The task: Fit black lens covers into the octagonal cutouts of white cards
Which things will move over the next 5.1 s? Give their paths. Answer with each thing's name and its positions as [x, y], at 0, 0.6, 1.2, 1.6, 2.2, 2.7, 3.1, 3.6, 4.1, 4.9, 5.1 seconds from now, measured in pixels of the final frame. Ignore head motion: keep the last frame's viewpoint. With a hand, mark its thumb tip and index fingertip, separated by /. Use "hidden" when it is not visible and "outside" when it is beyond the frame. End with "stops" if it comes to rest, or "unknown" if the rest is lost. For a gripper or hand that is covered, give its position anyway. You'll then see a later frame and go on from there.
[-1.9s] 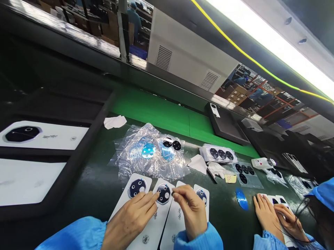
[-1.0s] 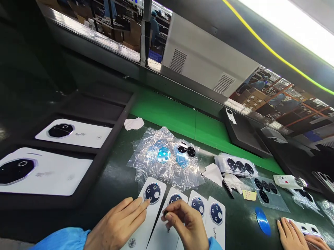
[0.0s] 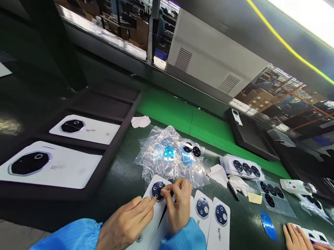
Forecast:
left hand: [144, 213]/[154, 208] [146, 213]/[155, 208] [145, 215]/[155, 209] [146, 211]/[152, 205] [145, 206]/[154, 200] [143, 204]/[153, 200] [142, 202]/[152, 199] [143, 204]/[153, 201] [143, 205]/[152, 201] [145, 211]/[154, 206] [145, 209]/[155, 206]
right hand: [166, 188]/[162, 192] [166, 190]/[160, 195] [164, 188]/[160, 193] [170, 213]/[164, 216] [167, 202]/[164, 203] [160, 187]/[158, 189] [160, 182]/[156, 187] [161, 182]/[156, 186] [162, 183]/[158, 188] [223, 173]/[220, 177] unknown

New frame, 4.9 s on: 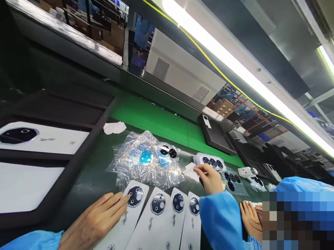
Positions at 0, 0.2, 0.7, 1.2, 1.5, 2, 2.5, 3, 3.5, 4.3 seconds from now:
left hand: [119, 215]/[129, 209] [118, 211]/[130, 209] [128, 201]/[136, 202] [126, 196]/[136, 202] [125, 196]/[138, 201] [134, 186]/[144, 185] [139, 182]/[144, 186] [133, 194]/[138, 203] [137, 236]/[136, 244] [153, 206]/[163, 207]

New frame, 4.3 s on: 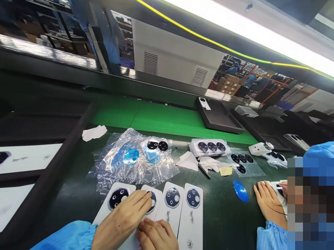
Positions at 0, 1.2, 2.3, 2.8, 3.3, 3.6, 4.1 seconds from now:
left hand: [132, 207]/[150, 205] [146, 189]/[155, 195] [139, 198]/[142, 209] [134, 189]/[135, 200] [139, 191]/[141, 203] [141, 196]/[145, 206] [136, 169]/[138, 176]
right hand: [142, 232]/[137, 232] [143, 230]/[138, 231] [141, 240]/[134, 235] [143, 237]/[136, 234] [143, 240]/[134, 236] stops

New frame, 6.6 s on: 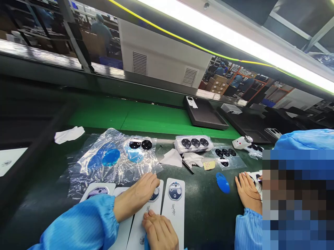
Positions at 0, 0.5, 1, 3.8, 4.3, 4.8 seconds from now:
bunch of blue protective films: [147, 242] [163, 238] [180, 233] [164, 227] [138, 224] [102, 157]
left hand: [148, 184]/[155, 190] [132, 242]/[137, 249] [164, 200]/[176, 202] [145, 229]/[162, 227] [108, 231]/[114, 244] [91, 153]/[100, 153]

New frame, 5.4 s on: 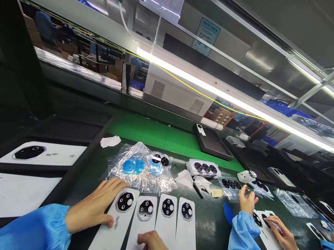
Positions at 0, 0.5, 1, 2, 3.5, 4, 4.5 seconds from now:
white card with octagonal cutout: [114, 223] [110, 238] [132, 226] [137, 196] [148, 195] [154, 196] [153, 196]
black lens cover: [165, 161] [165, 161] [165, 161] [165, 160] [184, 202] [177, 219] hidden
left hand: [103, 214]/[127, 188] [94, 236]/[121, 204] [132, 226]/[143, 191] [140, 187]/[145, 174] [155, 186]/[157, 174] [159, 188]/[159, 178] [159, 187]/[160, 179]

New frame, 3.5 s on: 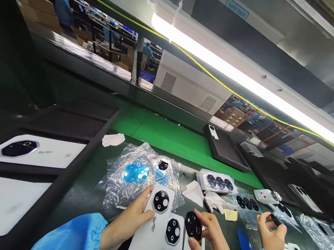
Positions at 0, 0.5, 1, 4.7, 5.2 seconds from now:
black lens cover: [193, 226] [181, 241] hidden hidden hidden
left hand: [160, 214]/[164, 190] [166, 215]/[166, 193] [166, 214]/[166, 196] stops
right hand: [239, 223]/[236, 205] [254, 231]/[254, 207] unknown

